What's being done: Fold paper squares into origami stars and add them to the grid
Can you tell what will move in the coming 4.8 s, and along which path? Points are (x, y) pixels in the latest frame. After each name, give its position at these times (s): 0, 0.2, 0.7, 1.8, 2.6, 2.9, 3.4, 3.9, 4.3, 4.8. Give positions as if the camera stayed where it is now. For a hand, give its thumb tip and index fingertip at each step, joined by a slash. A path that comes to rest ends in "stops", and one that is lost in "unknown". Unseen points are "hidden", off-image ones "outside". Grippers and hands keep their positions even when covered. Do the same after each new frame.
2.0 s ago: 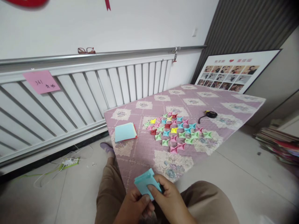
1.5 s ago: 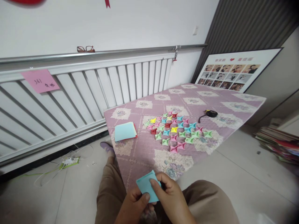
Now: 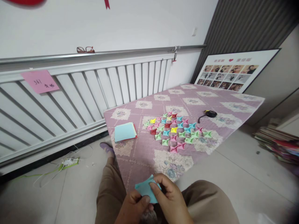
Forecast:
light blue folded paper: (148, 189) (148, 189) (148, 190) (150, 188) (149, 191) (148, 195) (150, 207) (144, 184) (144, 187) (144, 188)
left hand: (149, 196)/(151, 205) (149, 196)/(151, 204) (149, 195)/(151, 205) (148, 196)/(148, 205) (147, 194)/(145, 196) (141, 183)/(138, 195) (151, 193)/(146, 194) (142, 177)/(142, 179) (143, 183)/(144, 183) (143, 184)/(145, 184)
right hand: (150, 182)/(152, 188) (150, 182)/(152, 189) (150, 181)/(151, 187) (154, 174)/(155, 181) (153, 176)/(153, 181) (150, 178)/(151, 184) (147, 186)/(148, 191) (148, 182)/(148, 185) (148, 185)/(151, 193) (153, 184)/(156, 191)

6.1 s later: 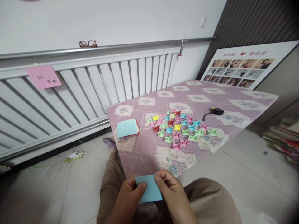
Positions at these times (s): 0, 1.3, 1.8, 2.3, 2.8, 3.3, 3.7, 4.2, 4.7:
light blue folded paper: (149, 188) (141, 180) (145, 182) (146, 183) (145, 182) (143, 176) (144, 172) (149, 175) (149, 178)
left hand: (148, 181)/(146, 185) (139, 174)/(140, 176) (144, 178)/(144, 182) (143, 176)/(142, 180) (139, 170)/(140, 175) (141, 169)/(141, 173) (140, 168)/(142, 169) (148, 178)/(145, 181) (143, 174)/(140, 183)
right hand: (154, 174)/(155, 181) (151, 181)/(156, 190) (144, 182)/(143, 184) (144, 183)/(142, 183) (143, 181)/(142, 183) (148, 182)/(153, 193) (149, 181)/(152, 192) (151, 176)/(151, 177) (155, 172)/(156, 180)

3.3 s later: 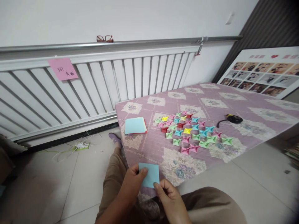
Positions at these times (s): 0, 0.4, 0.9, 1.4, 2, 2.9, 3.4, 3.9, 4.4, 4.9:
light blue folded paper: (149, 175) (151, 172) (156, 176) (156, 178) (157, 169) stops
left hand: (148, 168)/(148, 172) (148, 167)/(149, 169) (155, 179)/(152, 181) (150, 173)/(146, 182) (148, 166)/(147, 171) (161, 201)/(161, 175) (163, 199)/(162, 175) (165, 202)/(162, 175) (151, 168)/(154, 168) (151, 164)/(153, 165)
right hand: (155, 182)/(159, 194) (156, 181)/(158, 193) (159, 177)/(158, 178) (162, 173)/(163, 181) (163, 167)/(163, 169) (163, 165)/(162, 162) (160, 161)/(158, 156) (160, 163)/(159, 162) (161, 165)/(161, 166) (162, 166)/(163, 168)

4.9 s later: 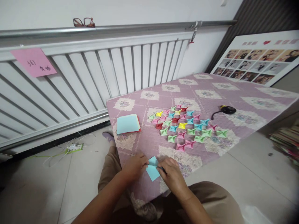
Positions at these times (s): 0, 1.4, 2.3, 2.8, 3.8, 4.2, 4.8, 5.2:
left hand: (146, 165)/(148, 165) (145, 169)/(146, 170) (148, 173)/(151, 169) (143, 173)/(147, 167) (140, 169)/(145, 165) (153, 180)/(155, 170) (152, 184)/(156, 173) (152, 184)/(155, 173)
right hand: (158, 166)/(158, 168) (160, 172)/(158, 174) (161, 177)/(156, 170) (152, 181)/(149, 171) (163, 183)/(158, 172) (162, 184)/(158, 172) (158, 166)/(157, 159) (158, 163)/(158, 164)

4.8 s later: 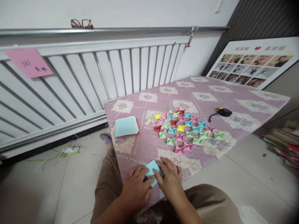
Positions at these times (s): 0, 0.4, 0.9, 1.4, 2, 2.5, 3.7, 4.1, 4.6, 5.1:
left hand: (151, 189)/(155, 177) (151, 189)/(155, 177) (151, 189)/(155, 178) (147, 173)/(151, 170) (149, 178)/(154, 173) (147, 182)/(155, 175) (148, 190)/(155, 181) (145, 187)/(153, 180) (144, 179)/(145, 173) (148, 172)/(147, 164)
right hand: (157, 169)/(156, 162) (158, 167)/(157, 168) (159, 170)/(157, 169) (159, 172)/(158, 176) (161, 177)/(156, 176) (161, 180)/(155, 177) (165, 188)/(161, 178) (159, 173)/(159, 176) (161, 173)/(161, 169) (161, 173)/(161, 168)

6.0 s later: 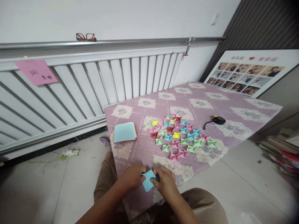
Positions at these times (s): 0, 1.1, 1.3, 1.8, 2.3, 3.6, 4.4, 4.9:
left hand: (144, 178)/(144, 176) (145, 182)/(142, 185) (143, 185)/(141, 188) (140, 184)/(139, 187) (141, 180)/(139, 183) (140, 180)/(139, 182) (144, 184)/(149, 178) (143, 183)/(149, 179)
right hand: (155, 178)/(154, 176) (153, 181)/(150, 183) (151, 184)/(151, 186) (154, 184)/(154, 186) (154, 180)/(155, 185) (153, 179)/(157, 185) (157, 180)/(157, 181) (149, 188)/(144, 184)

